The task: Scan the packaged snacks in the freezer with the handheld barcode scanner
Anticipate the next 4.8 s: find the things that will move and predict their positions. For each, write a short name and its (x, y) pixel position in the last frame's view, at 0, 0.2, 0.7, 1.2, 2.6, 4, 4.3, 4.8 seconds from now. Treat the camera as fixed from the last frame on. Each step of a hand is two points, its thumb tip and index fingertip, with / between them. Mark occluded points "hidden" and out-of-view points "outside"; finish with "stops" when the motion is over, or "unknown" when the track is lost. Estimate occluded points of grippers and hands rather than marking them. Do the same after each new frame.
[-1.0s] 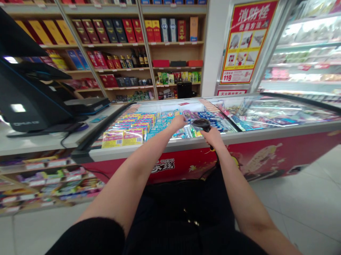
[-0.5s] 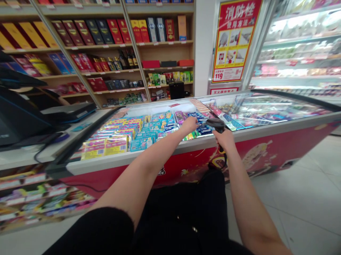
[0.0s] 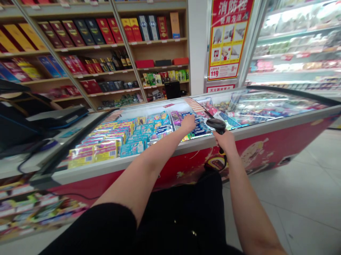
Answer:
black handheld barcode scanner: (218, 126) (214, 126) (198, 126) (180, 131) (181, 131) (213, 128) (206, 127) (187, 129)
dark blue snack packet: (164, 130) (164, 130) (164, 130) (165, 130) (166, 129) (192, 122) (190, 120) hidden
left hand: (195, 123)/(194, 120) (196, 123)/(193, 121) (177, 125)/(175, 122) (163, 135)/(163, 135) (166, 132)/(165, 131) (189, 120)/(187, 120) (173, 123)/(171, 123) (163, 132)/(165, 131)
right hand: (213, 131)/(215, 134) (210, 133)/(212, 134) (195, 134)/(197, 134) (178, 137)/(182, 138) (179, 139)/(182, 139) (209, 134)/(211, 136) (202, 134)/(204, 136) (184, 136)/(188, 136)

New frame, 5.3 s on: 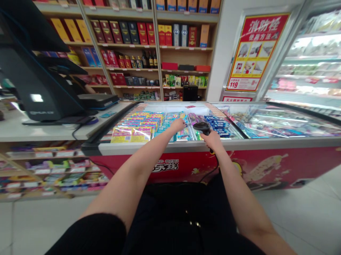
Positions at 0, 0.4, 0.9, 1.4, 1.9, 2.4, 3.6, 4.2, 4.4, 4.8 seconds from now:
black handheld barcode scanner: (203, 128) (202, 128) (203, 128) (217, 129) (242, 130) (242, 132) (189, 131) (189, 128) (189, 129) (188, 131)
dark blue snack packet: (185, 123) (186, 123) (187, 124) (202, 124) (222, 125) (223, 127) hidden hidden hidden hidden
left hand: (184, 126)/(185, 127) (184, 126)/(185, 127) (186, 126)/(186, 127) (201, 127)/(201, 128) (220, 128)/(219, 126) (221, 127)/(220, 125) (166, 141)/(166, 134) (172, 134)/(167, 124) (170, 134)/(165, 124) (168, 133)/(167, 127)
right hand: (201, 134)/(203, 135) (200, 134)/(202, 135) (201, 135)/(203, 136) (214, 135)/(215, 136) (236, 135)/(237, 137) (237, 136)/(238, 139) (187, 138)/(190, 139) (186, 134)/(188, 135) (185, 135)/(188, 137) (185, 137)/(187, 138)

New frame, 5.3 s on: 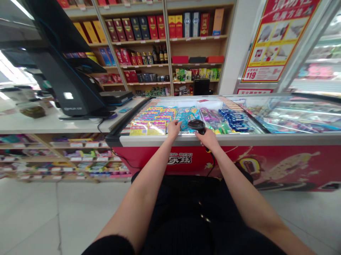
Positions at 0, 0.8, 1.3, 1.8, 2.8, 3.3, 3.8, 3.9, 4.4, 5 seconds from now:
black handheld barcode scanner: (198, 126) (195, 128) (195, 129) (199, 124) (216, 118) (226, 117) (214, 118) (210, 119) (201, 118) (202, 114)
turquoise snack packet: (184, 125) (183, 125) (183, 124) (186, 120) (204, 114) (213, 112) hidden hidden hidden hidden
right hand: (196, 133)/(198, 134) (195, 136)/(196, 136) (195, 136)/(196, 137) (198, 132)/(199, 131) (211, 123)/(214, 125) (221, 122)/(223, 124) (210, 123)/(212, 126) (206, 124)/(208, 127) (197, 124)/(200, 126) (200, 120)/(201, 123)

